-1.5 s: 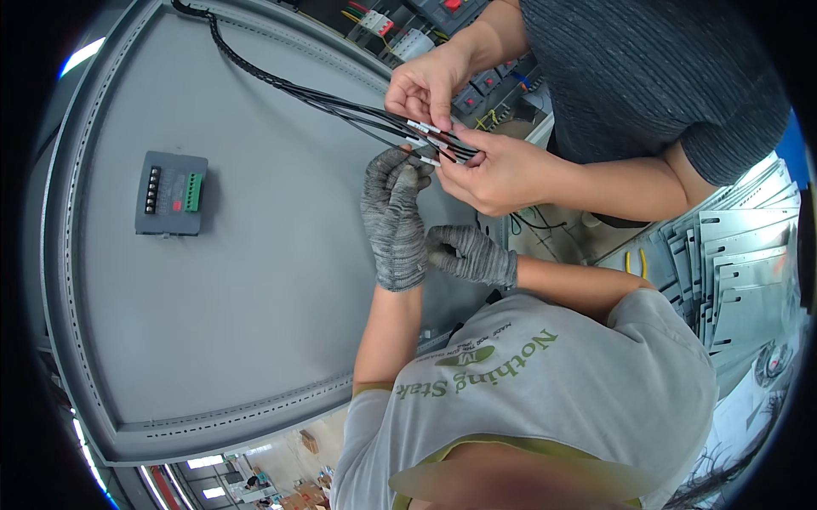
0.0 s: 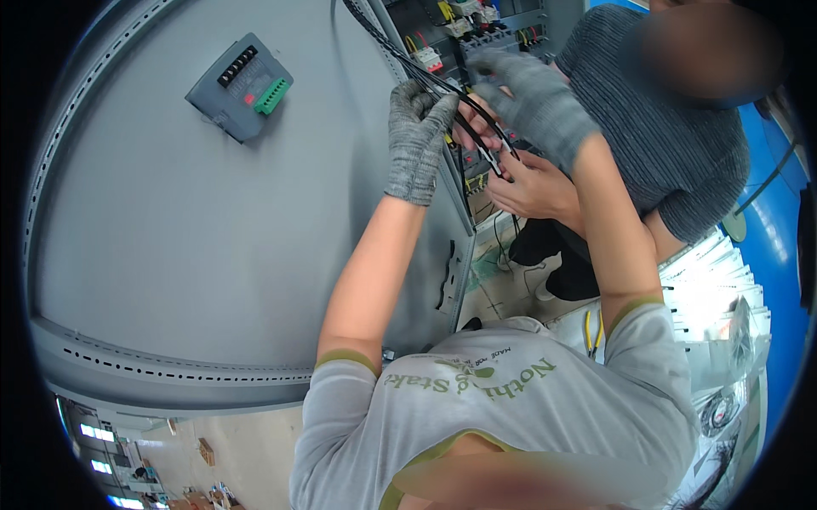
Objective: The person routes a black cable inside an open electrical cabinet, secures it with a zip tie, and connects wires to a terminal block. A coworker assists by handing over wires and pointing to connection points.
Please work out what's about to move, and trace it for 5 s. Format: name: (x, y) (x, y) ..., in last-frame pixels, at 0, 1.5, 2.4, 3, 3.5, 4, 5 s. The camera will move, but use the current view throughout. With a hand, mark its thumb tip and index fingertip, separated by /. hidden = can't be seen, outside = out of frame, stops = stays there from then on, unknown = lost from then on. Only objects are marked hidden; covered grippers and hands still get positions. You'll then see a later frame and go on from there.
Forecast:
bundle of black wires with white labels: (440, 89) (265, 118) (186, 152) (197, 208) (192, 198) (210, 160) (201, 161)
left hand: (451, 98)/(428, 83) (227, 105)/(257, 94) (126, 118)/(125, 96) (135, 132)/(133, 102) (147, 111)/(166, 63) (140, 138)/(185, 78) (158, 153)/(184, 88)
right hand: (484, 80)/(482, 63) (313, 50)/(318, 32) (259, 32)/(253, 28) (317, 140)/(288, 76) (181, 161)/(182, 130) (313, 155)/(292, 149) (313, 70)/(297, 69)

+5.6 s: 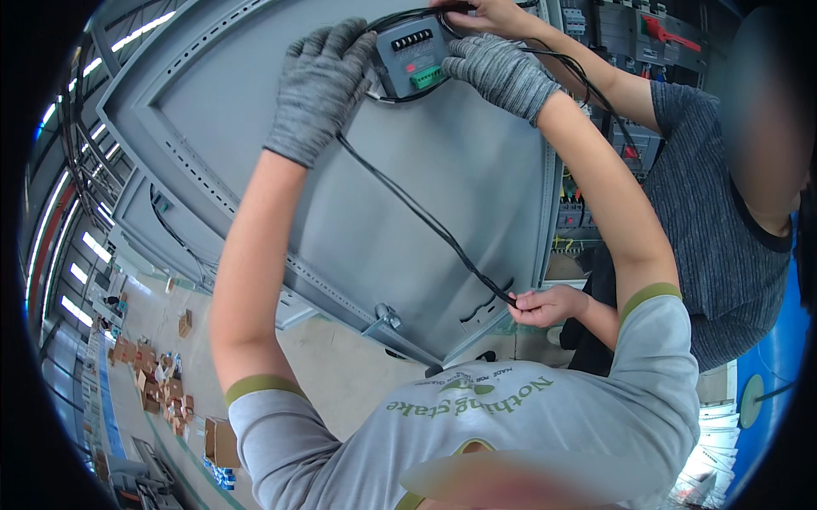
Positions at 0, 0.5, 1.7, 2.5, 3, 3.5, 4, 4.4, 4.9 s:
bundle of black wires with white labels: (364, 94) (354, 93) (359, 92) (362, 93) (366, 95) (371, 102) (383, 121) (381, 125) (378, 134)
left hand: (360, 75)/(374, 34) (449, 141)/(425, 87) (442, 152)/(419, 103) (448, 145)/(425, 114) (441, 160)/(419, 110) (445, 170)/(420, 121) (441, 175)/(429, 135) (383, 196)/(408, 159) (365, 200)/(351, 161)
right hand: (461, 70)/(448, 65) (457, 61)/(443, 52) (436, 108)/(417, 73) (420, 112)/(416, 68) (432, 114)/(432, 69) (444, 119)/(435, 70) (469, 155)/(466, 106) (442, 186)/(441, 149) (385, 303)/(374, 286)

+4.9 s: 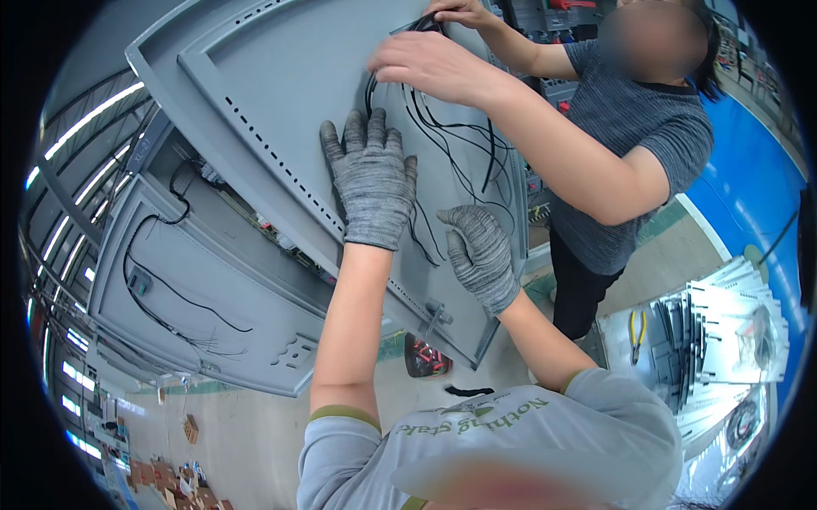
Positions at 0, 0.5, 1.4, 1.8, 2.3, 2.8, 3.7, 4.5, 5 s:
bundle of black wires with white labels: (406, 106) (492, 99) stops
left hand: (408, 158)/(389, 130) (409, 170)/(402, 135) (415, 311)/(423, 285) (408, 307)/(419, 286) (399, 305)/(405, 287) (400, 309)/(408, 289) (385, 302)/(388, 285) (391, 306)/(400, 290) (403, 307)/(408, 289)
right hand: (455, 234)/(445, 217) (477, 347)/(466, 332) (509, 395)/(498, 394) (508, 398)/(497, 398) (511, 384)/(499, 384) (473, 415)/(461, 412) (506, 407)/(495, 406) (479, 442)/(470, 434) (504, 496)/(500, 484)

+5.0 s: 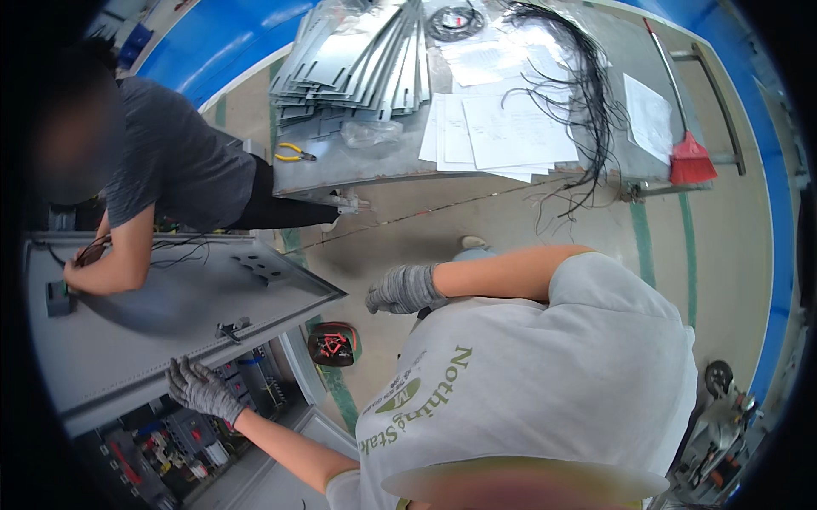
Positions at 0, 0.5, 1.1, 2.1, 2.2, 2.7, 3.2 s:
left hand: (191, 365)/(181, 358) (212, 359)/(200, 346) (248, 349)/(233, 346) (467, 392)/(462, 394) (475, 396)/(471, 397) (488, 411)/(486, 410) (459, 421)/(456, 419)
right hand: (389, 307)/(375, 310) (450, 257)/(443, 260) (593, 424)/(562, 507) outside outside outside (253, 509)/outside

